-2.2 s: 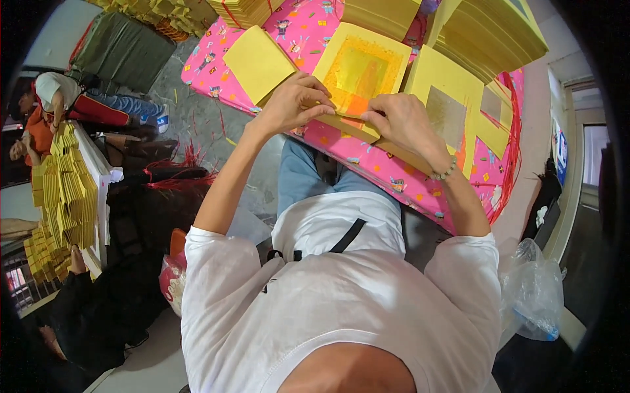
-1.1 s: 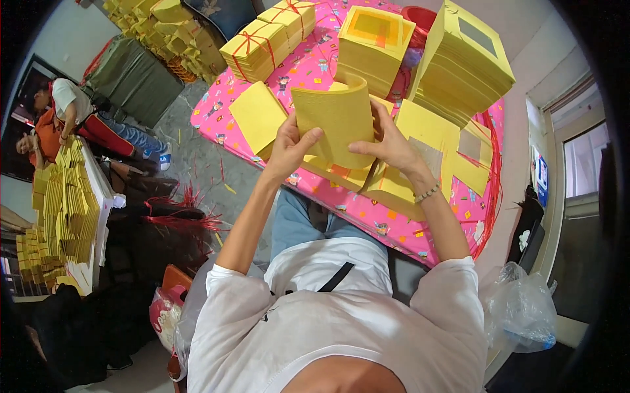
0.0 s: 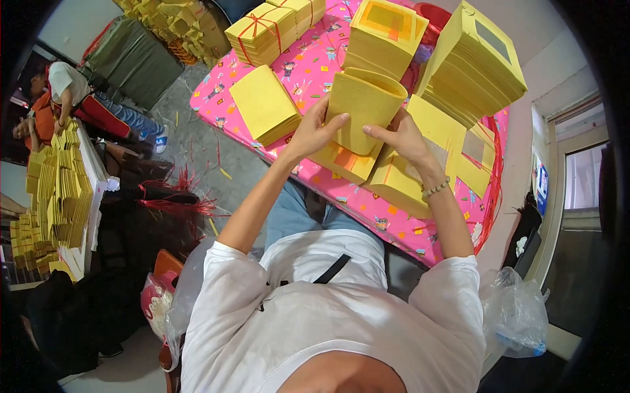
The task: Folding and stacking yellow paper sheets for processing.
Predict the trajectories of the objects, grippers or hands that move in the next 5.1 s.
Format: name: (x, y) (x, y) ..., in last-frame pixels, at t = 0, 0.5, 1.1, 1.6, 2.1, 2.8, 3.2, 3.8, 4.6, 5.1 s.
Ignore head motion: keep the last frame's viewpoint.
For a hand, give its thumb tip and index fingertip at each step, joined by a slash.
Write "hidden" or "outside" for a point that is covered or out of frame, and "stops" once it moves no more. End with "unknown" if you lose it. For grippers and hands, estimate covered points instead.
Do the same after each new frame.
bunch of yellow paper sheets with gold foil: (364, 111) (362, 116) (361, 118) (364, 110) (361, 116) (349, 136) (339, 142) (331, 133) (261, 108) (254, 94)
left hand: (348, 117)/(349, 94) (356, 110)/(356, 93) (357, 109)/(358, 102) (351, 113)/(350, 90) (348, 121)/(342, 96) (338, 134)/(338, 109) (329, 137)/(329, 112) (317, 127)/(316, 103) (253, 113)/(247, 96) (246, 96)/(243, 90)
right hand: (366, 129)/(369, 102) (375, 112)/(371, 101) (377, 108)/(368, 103) (374, 114)/(375, 98) (370, 126)/(369, 108) (377, 107)/(371, 108) (372, 118)/(366, 128) (350, 138)/(347, 141) (302, 125)/(307, 129) (275, 87)/(281, 87)

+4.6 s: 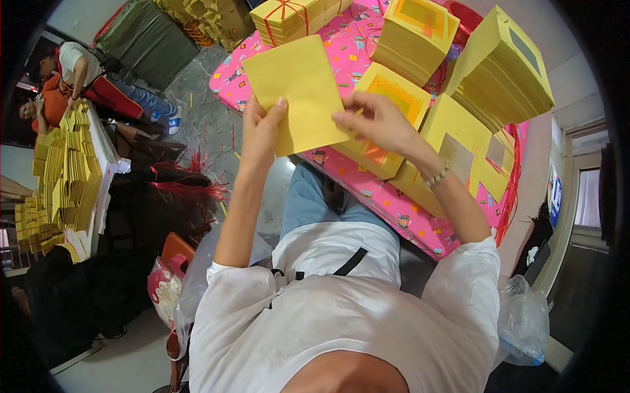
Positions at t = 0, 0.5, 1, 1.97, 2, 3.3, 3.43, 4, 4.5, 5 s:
bunch of yellow paper sheets with gold foil: (296, 94) (282, 78) (293, 85) (297, 88) (297, 88) (289, 84) stops
bunch of yellow paper sheets with gold foil: (392, 103) (392, 103) (392, 103) (392, 103) (392, 103) (392, 103) (392, 103) (391, 118) stops
left hand: (284, 98)/(277, 79) (273, 79)/(269, 73) (286, 88)/(279, 82) (292, 91)/(276, 84) (292, 91)/(275, 83) (312, 95)/(308, 77) (342, 133)/(344, 118) (350, 144)/(348, 138) (350, 144)/(348, 138) (358, 148)/(359, 136)
right hand: (337, 115)/(340, 120) (305, 73)/(310, 73) (315, 82)/(322, 77) (319, 88)/(327, 79) (319, 89)/(328, 79) (382, 170)/(391, 151) (381, 169)/(390, 151) (386, 156)/(392, 154) (385, 153)/(392, 152) (389, 151)/(395, 148)

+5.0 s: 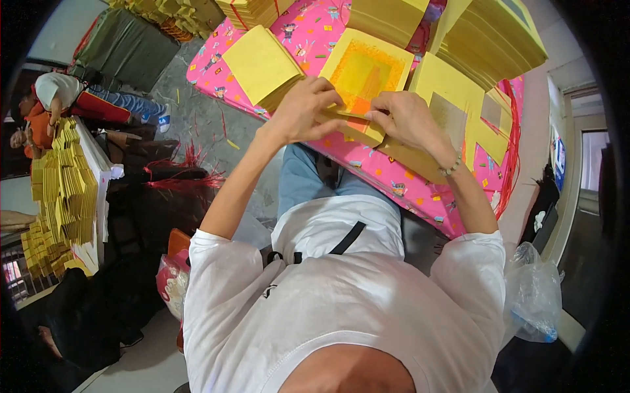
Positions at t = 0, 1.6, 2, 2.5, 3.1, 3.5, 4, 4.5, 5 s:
bunch of yellow paper sheets with gold foil: (365, 77) (367, 67) (368, 68) (368, 70) (369, 76) (365, 84) (354, 100) (335, 106) (315, 98)
left hand: (339, 118)/(339, 105) (346, 67)/(344, 49) (357, 59)/(358, 53) (360, 59)/(360, 57) (357, 70)/(352, 46) (349, 83)/(343, 57) (338, 96)/(329, 66) (320, 100)/(316, 74) (301, 88)/(297, 68)
right hand: (372, 117)/(379, 113) (372, 86)/(373, 55) (381, 73)/(375, 61) (380, 72)/(374, 61) (379, 82)/(377, 66) (382, 86)/(377, 76) (390, 76)/(382, 74) (368, 93)/(360, 96) (339, 98)/(336, 103)

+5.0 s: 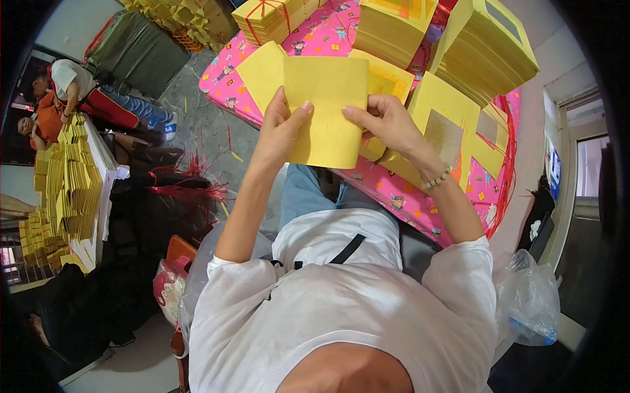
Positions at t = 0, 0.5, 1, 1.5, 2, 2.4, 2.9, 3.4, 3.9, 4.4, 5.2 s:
bunch of yellow paper sheets with gold foil: (324, 111) (289, 102) (251, 82) (271, 77) (275, 79) (283, 79) (281, 81) (273, 75) stops
bunch of yellow paper sheets with gold foil: hidden (357, 91) (357, 91) (357, 91) (357, 91) (357, 91) (357, 91) (357, 91) (357, 91) (371, 93) (374, 89)
left hand: (311, 101)/(308, 83) (276, 98)/(267, 80) (240, 87)/(234, 78) (262, 77)/(260, 74) (269, 80)/(262, 78) (274, 79)/(264, 78) (275, 81)/(259, 68) (268, 81)/(255, 68) (257, 80)/(237, 67) (335, 134)/(337, 123) (348, 131)/(348, 112)
right hand: (346, 112)/(342, 117) (318, 124)/(320, 127) (289, 97)/(298, 101) (294, 80)/(305, 77) (300, 81)/(308, 69) (297, 83)/(294, 58) (296, 84)/(294, 60) (348, 100)/(350, 88) (367, 149)/(374, 133) (369, 135)/(377, 134) (372, 123)/(379, 123)

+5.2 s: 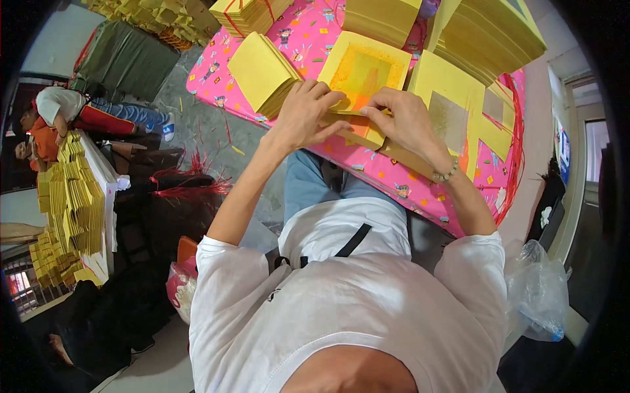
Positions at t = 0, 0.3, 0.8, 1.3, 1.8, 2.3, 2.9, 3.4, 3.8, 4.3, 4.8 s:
bunch of yellow paper sheets with gold foil: (364, 76) (364, 77) (342, 65) (356, 73) (364, 63) (369, 67) (370, 68) (383, 78) (375, 90) (364, 118) (343, 131)
left hand: (342, 121)/(341, 100) (335, 92)/(342, 80) (333, 84)/(337, 69) (344, 91)/(328, 58) (356, 70)/(348, 46) (353, 57)/(358, 52) (357, 61)/(358, 52) (359, 83)/(355, 61) (356, 95)/(349, 67) (351, 117)/(346, 89) (327, 130)/(325, 101)
right hand: (367, 111)/(375, 109) (381, 93)/(391, 75) (364, 103)/(373, 45) (366, 106)/(363, 67) (377, 77)/(375, 53) (384, 70)/(373, 63) (381, 77)/(376, 61) (389, 100)/(386, 77) (388, 95)/(381, 82) (398, 87)/(389, 85) (374, 107)/(366, 112)

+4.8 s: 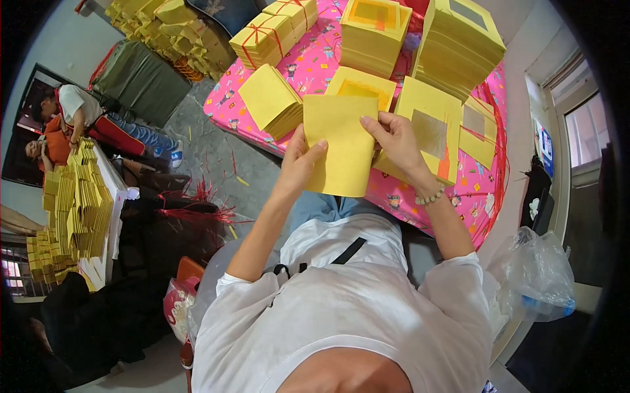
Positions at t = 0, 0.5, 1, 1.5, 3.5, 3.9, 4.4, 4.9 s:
bunch of yellow paper sheets with gold foil: (339, 143) (302, 122) (281, 120) (254, 134) (278, 101) (277, 98) (265, 97) (265, 97)
left hand: (326, 141)/(324, 119) (289, 120)/(292, 110) (269, 121)/(267, 107) (245, 140)/(240, 130) (270, 97)/(262, 78) (265, 99)/(269, 78) (291, 84)/(294, 65) (407, 177)/(418, 153)
right hand: (362, 120)/(358, 127) (317, 113)/(322, 126) (299, 128)/(307, 139) (283, 146)/(295, 149) (287, 93)/(290, 81) (334, 75)/(335, 66) (459, 135)/(458, 127) (453, 168)/(458, 155)

